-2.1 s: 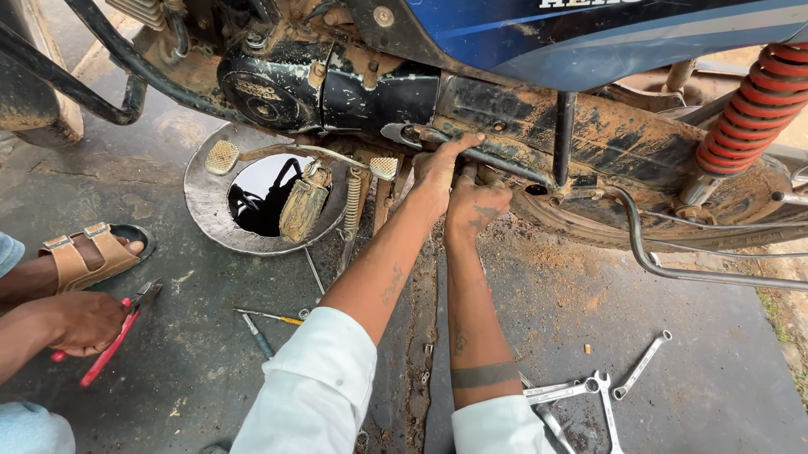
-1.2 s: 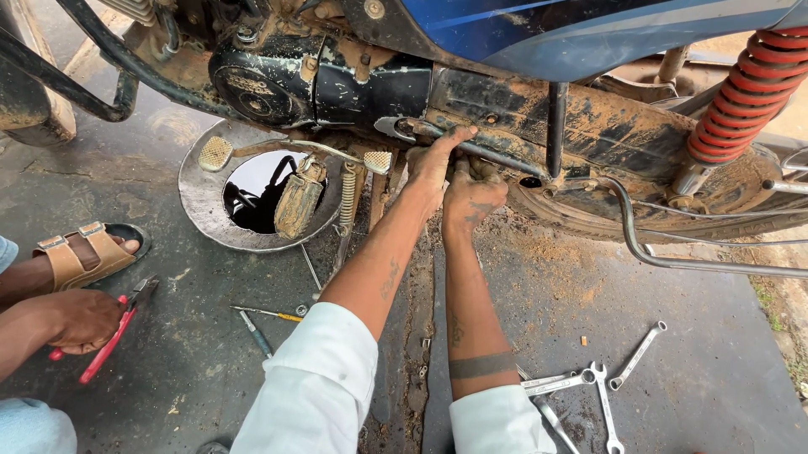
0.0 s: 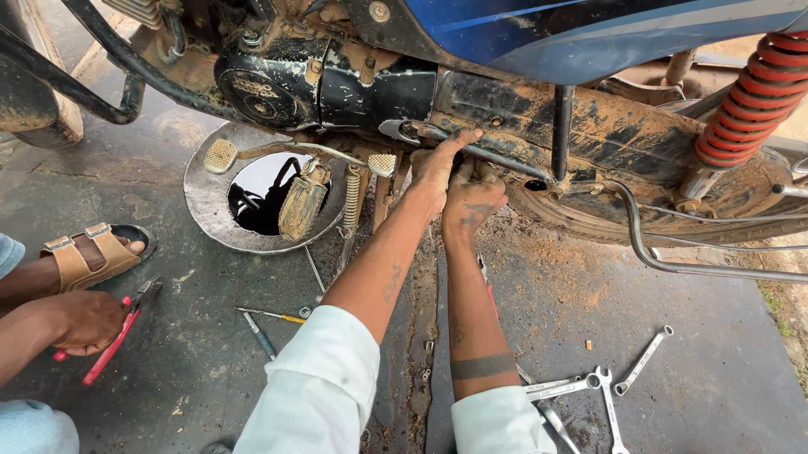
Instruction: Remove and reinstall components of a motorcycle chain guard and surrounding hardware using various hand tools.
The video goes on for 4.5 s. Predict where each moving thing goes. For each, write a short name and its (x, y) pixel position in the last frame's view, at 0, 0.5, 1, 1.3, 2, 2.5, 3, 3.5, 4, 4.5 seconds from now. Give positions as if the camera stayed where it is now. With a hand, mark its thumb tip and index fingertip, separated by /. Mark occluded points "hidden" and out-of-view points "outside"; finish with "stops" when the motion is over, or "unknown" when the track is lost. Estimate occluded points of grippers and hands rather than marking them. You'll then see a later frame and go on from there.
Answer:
blue T-handle socket wrench: (316, 274) (316, 274) (316, 274) (376, 351) (440, 295) (444, 287) (442, 285) (444, 279) (449, 280) (451, 281)
left hand: (475, 137)/(465, 145) (472, 139)/(459, 151) (472, 153)/(435, 170) (468, 236)/(437, 206) (467, 182)/(460, 154) (464, 171)/(471, 160) (468, 170)/(470, 168) (465, 166)/(467, 157) (470, 169)/(475, 161) (468, 174)/(467, 161)
right hand: (470, 160)/(467, 170) (458, 176)/(456, 176) (327, 366)/(322, 337) (388, 358)/(395, 361) (420, 351)/(422, 354) (433, 351)/(426, 334) (433, 355)/(430, 337) (443, 349)/(437, 330) (438, 331)/(439, 339) (475, 362)/(438, 357)

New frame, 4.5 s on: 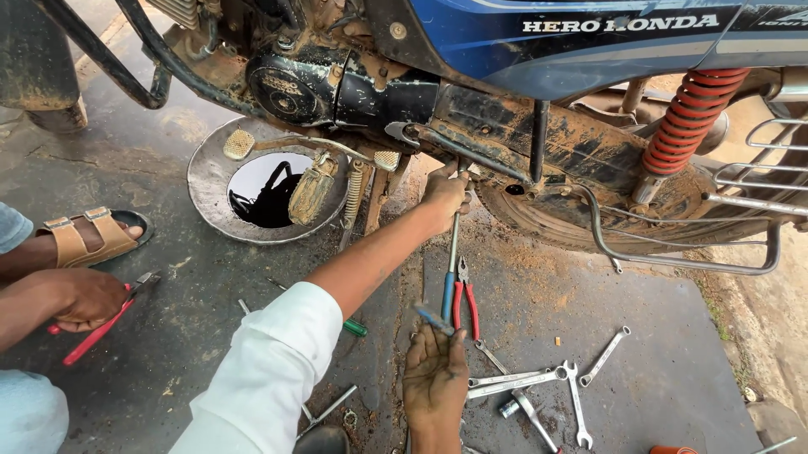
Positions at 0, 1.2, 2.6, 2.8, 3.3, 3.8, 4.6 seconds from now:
blue T-handle socket wrench: (452, 261) (458, 323) (502, 362) (496, 381) (426, 348) stops
left hand: (465, 178)/(464, 168) (433, 237)/(430, 237) (427, 295)/(428, 295) (430, 281)/(429, 282) (470, 265)/(461, 264) (463, 154)/(452, 179) (470, 146)/(459, 148)
right hand: (468, 336)/(435, 332) (494, 369)/(480, 381) (536, 393)/(538, 401) (531, 404)/(541, 414) (461, 277)/(468, 270) (474, 191)/(477, 184) (502, 161)/(492, 157)

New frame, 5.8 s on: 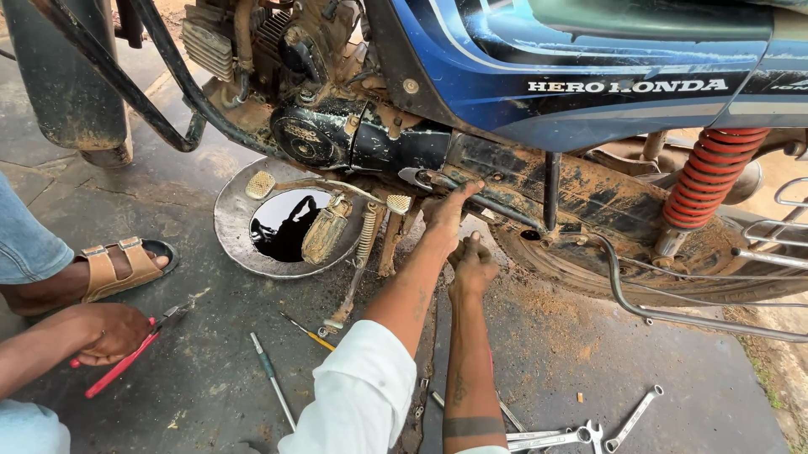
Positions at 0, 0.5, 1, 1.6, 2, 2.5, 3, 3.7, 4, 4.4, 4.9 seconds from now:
blue T-handle socket wrench: (437, 399) (437, 399) (437, 399) (437, 399) (437, 399) (437, 399) (501, 444) (498, 347) (466, 319) (480, 318) (463, 306)
left hand: (482, 187)/(449, 204) (480, 182)/(462, 195) (481, 185)/(467, 194) (481, 188)/(470, 195) (484, 189)/(472, 198) (485, 190)/(466, 201) (474, 183)/(468, 211) (482, 216)/(476, 196) (485, 212)/(487, 205) (481, 203)/(488, 205) (477, 207)/(487, 211)
right hand: (472, 238)/(467, 241) (471, 210)/(480, 203) (475, 207)/(481, 204) (475, 207)/(481, 207) (481, 209)/(477, 215) (465, 274)/(465, 270) (473, 431)/(496, 425) (489, 340)/(494, 320) (467, 309)/(468, 287) (454, 361)/(480, 330) (454, 364)/(467, 315)

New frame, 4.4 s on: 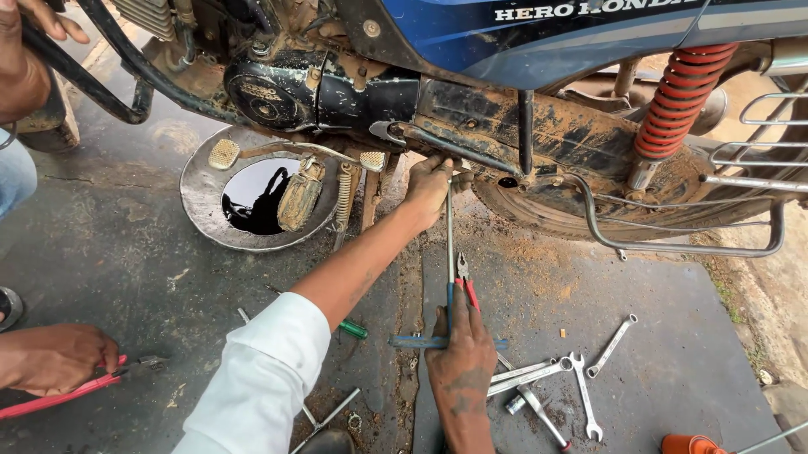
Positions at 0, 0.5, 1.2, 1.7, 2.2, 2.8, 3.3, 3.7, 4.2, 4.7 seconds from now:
blue T-handle socket wrench: (451, 267) (431, 256) (423, 245) (423, 246) (425, 244) (441, 246) (446, 257) (440, 259) (487, 297) (483, 336)
left hand: (451, 159)/(458, 160) (447, 163)/(457, 167) (449, 161)/(456, 163) (448, 159)/(453, 164) (447, 159)/(450, 167) (451, 161)/(455, 165) (453, 166)/(452, 161) (445, 160)/(454, 166) (446, 192)/(447, 193) (467, 308)/(462, 294)
right hand: (434, 316)/(458, 284) (434, 319)/(444, 270) (436, 319)/(439, 272) (449, 314)/(446, 276) (448, 316)/(442, 270) (436, 312)/(447, 262) (433, 320)/(458, 305) (461, 327)/(456, 320) (531, 352)/(515, 351) (477, 330)/(499, 292)

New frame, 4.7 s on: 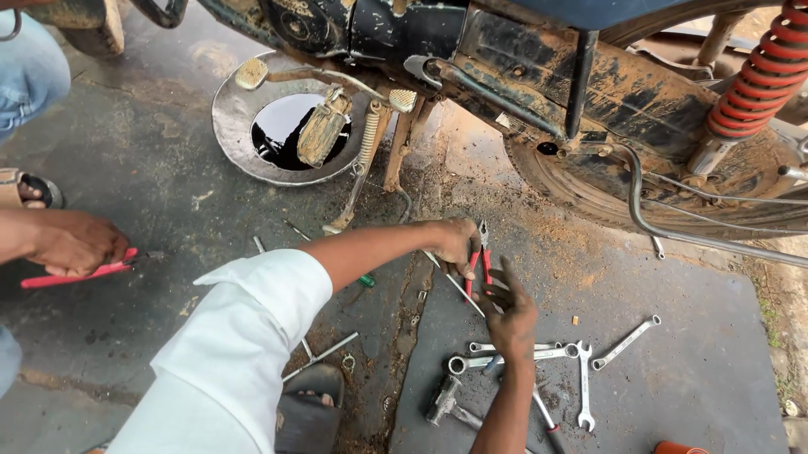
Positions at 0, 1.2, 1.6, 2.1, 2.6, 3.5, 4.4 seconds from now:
left hand: (472, 274)/(470, 260) (497, 89)/(455, 106) (500, 100)/(471, 103) (491, 89)/(469, 101) (490, 91)/(482, 98) (489, 94)/(481, 104) (487, 97)/(478, 103)
right hand: (477, 299)/(509, 264) (553, 118)/(522, 127) (543, 124)/(517, 122) (530, 114)/(521, 108) (497, 148)/(492, 148) (479, 140)/(493, 136) (477, 130)/(484, 126)

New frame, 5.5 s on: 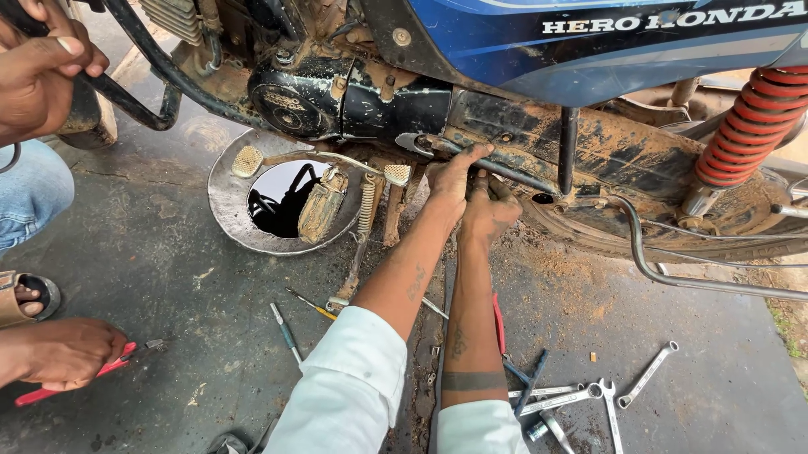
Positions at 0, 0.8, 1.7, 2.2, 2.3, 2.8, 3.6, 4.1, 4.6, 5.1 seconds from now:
blue T-handle socket wrench: (438, 310) (438, 310) (438, 310) (438, 310) (438, 310) (494, 347) (431, 308) (428, 302) stops
left hand: (486, 149)/(478, 155) (488, 148)/(477, 157) (488, 153)/(479, 160) (491, 154)/(478, 165) (493, 151)/(473, 168) (478, 156)/(482, 169) (482, 177)/(490, 171) (480, 175)/(483, 164) (481, 169)/(485, 169) (481, 168)/(482, 173)
right hand: (482, 174)/(484, 177) (481, 173)/(484, 179) (481, 179)/(483, 184) (488, 194)/(481, 192) (491, 247)/(487, 254) (511, 371)/(512, 375) (439, 329)/(465, 306) (438, 323)/(465, 301) stops

